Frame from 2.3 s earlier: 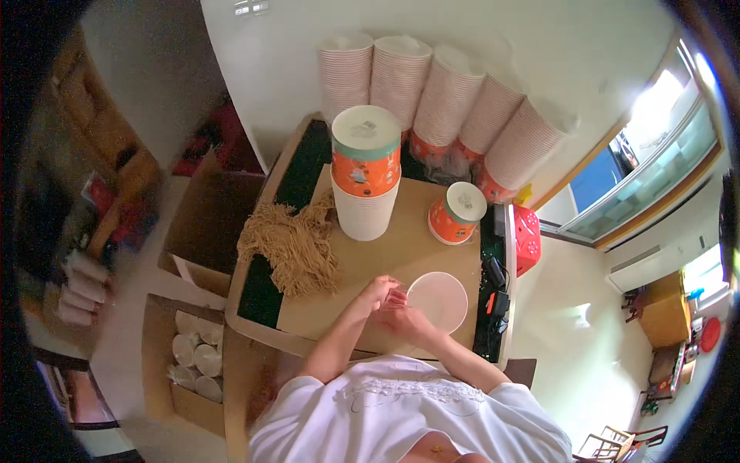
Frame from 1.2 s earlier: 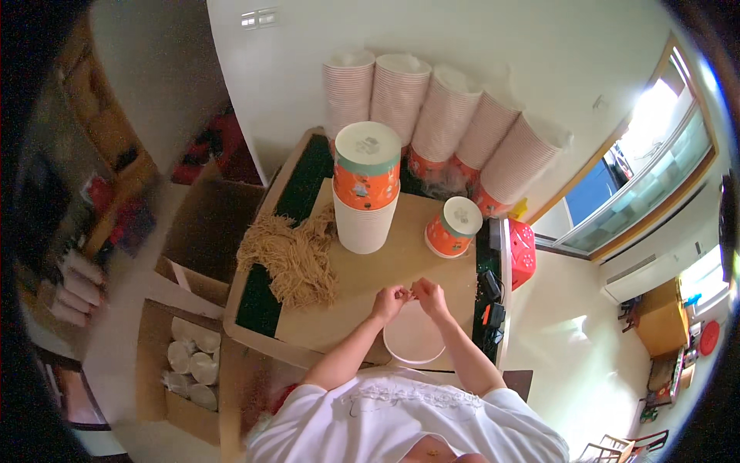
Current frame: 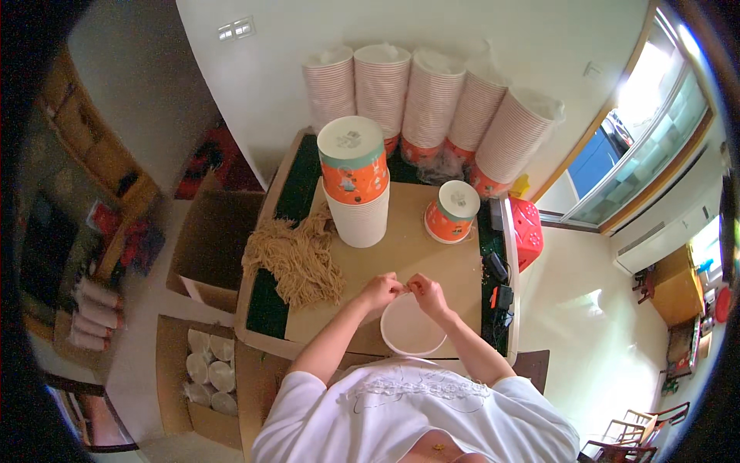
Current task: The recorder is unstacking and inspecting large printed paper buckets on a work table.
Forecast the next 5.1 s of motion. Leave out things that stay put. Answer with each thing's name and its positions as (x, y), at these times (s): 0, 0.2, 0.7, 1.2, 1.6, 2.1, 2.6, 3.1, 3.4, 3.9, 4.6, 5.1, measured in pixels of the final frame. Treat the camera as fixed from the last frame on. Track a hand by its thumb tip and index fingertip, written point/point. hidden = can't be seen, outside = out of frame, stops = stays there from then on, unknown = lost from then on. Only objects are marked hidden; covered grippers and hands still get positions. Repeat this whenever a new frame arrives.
right hand: (412, 286)/(412, 285) (413, 286)/(413, 285) (411, 292)/(409, 289) (416, 293)/(410, 289) (408, 291)/(406, 289) (404, 291)/(404, 290) (405, 290)/(405, 291) (402, 299)/(405, 291) (406, 296)/(408, 293) stops

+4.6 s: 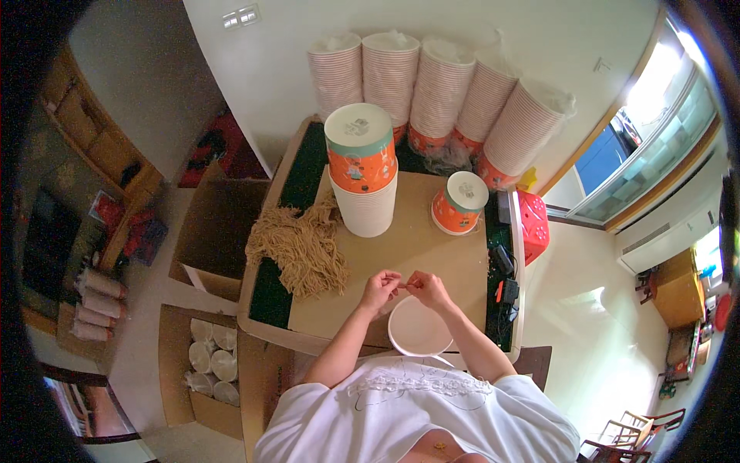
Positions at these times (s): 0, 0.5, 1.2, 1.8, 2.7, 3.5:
length of jute twine: (402, 286) (405, 284) (409, 280) (411, 275) (410, 273) (422, 287)
left hand: (397, 281)/(399, 278) (401, 282)/(404, 284) (399, 269)/(405, 276) (408, 271)/(407, 271) (405, 271)/(403, 270) (416, 282)/(420, 275)

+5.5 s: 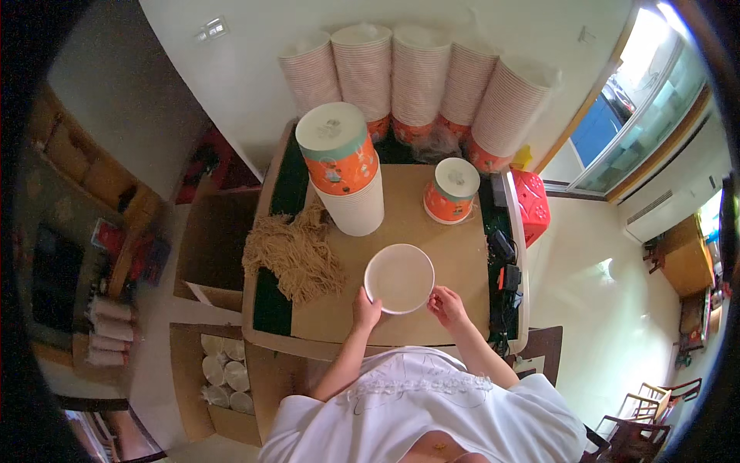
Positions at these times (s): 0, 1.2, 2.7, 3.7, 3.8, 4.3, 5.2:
paper bucket with white interior: (399, 279) (389, 294) (409, 300) (412, 300) (413, 300) (417, 302) (421, 303)
length of jute twine: (431, 301) (520, 268) (407, 290) (389, 280) (389, 280) (394, 282) (395, 285)
left hand: (380, 297)/(370, 287) (361, 305)/(352, 290) (402, 290)/(402, 290) (383, 275)/(391, 269) (385, 278)/(394, 272) (387, 283)/(395, 278) (391, 286)/(397, 281)
right hand: (438, 287)/(436, 291) (560, 240)/(555, 240) (407, 293)/(411, 290) (397, 278)/(395, 278) (398, 279)/(395, 278) (399, 284)/(397, 284) (399, 285)/(399, 286)

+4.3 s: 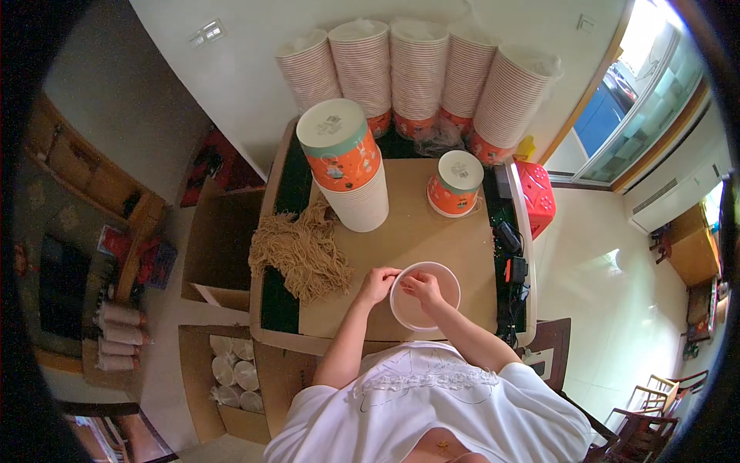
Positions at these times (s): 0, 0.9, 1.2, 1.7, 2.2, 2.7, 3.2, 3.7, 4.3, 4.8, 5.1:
paper bucket with white interior: (424, 296) (428, 297) (432, 298) (437, 294) (438, 298) (434, 306) (408, 312) (421, 314) stops
length of jute twine: (400, 277) (401, 279) (404, 280) (399, 285) (405, 266) (419, 259) (420, 275) (421, 270) stops
left hand: (394, 277)/(401, 272) (397, 280)/(404, 275) (401, 282)/(403, 277) (399, 274)/(401, 274) (405, 259)/(407, 261) (417, 253)/(418, 255) (414, 276)/(411, 272) (425, 275)/(421, 273) (423, 268)/(422, 267) stops
right hand: (406, 278)/(404, 278) (406, 279)/(405, 281) (408, 282)/(407, 283) (401, 296)/(401, 292) (410, 269)/(412, 265) (418, 264)/(420, 263) (427, 271)/(427, 273) (426, 267)/(426, 268) (425, 262)/(425, 264) (431, 255)/(429, 258) (432, 258)/(437, 264)

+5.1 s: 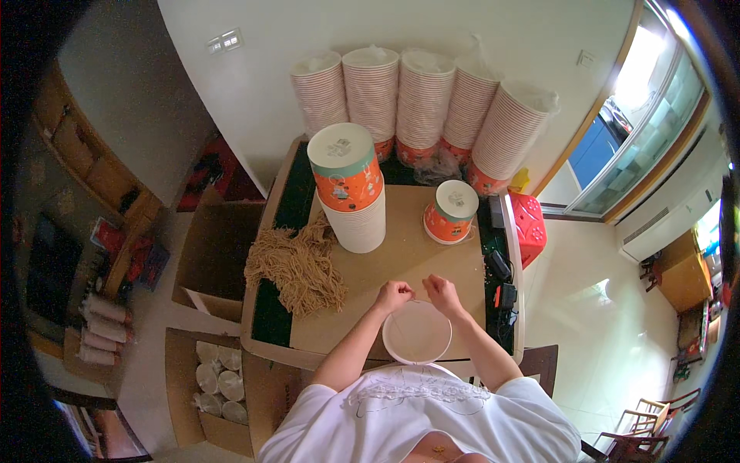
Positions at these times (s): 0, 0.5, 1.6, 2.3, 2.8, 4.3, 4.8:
left hand: (413, 294)/(412, 294) (414, 294)/(412, 294) (410, 287)/(401, 292) (415, 300)/(414, 290) (413, 302)/(405, 299) (404, 306)/(404, 303) (411, 303)/(409, 298)
right hand: (425, 281)/(430, 287) (427, 279)/(428, 288) (431, 287)/(428, 286) (424, 290)/(423, 289) (420, 293)/(420, 291) stops

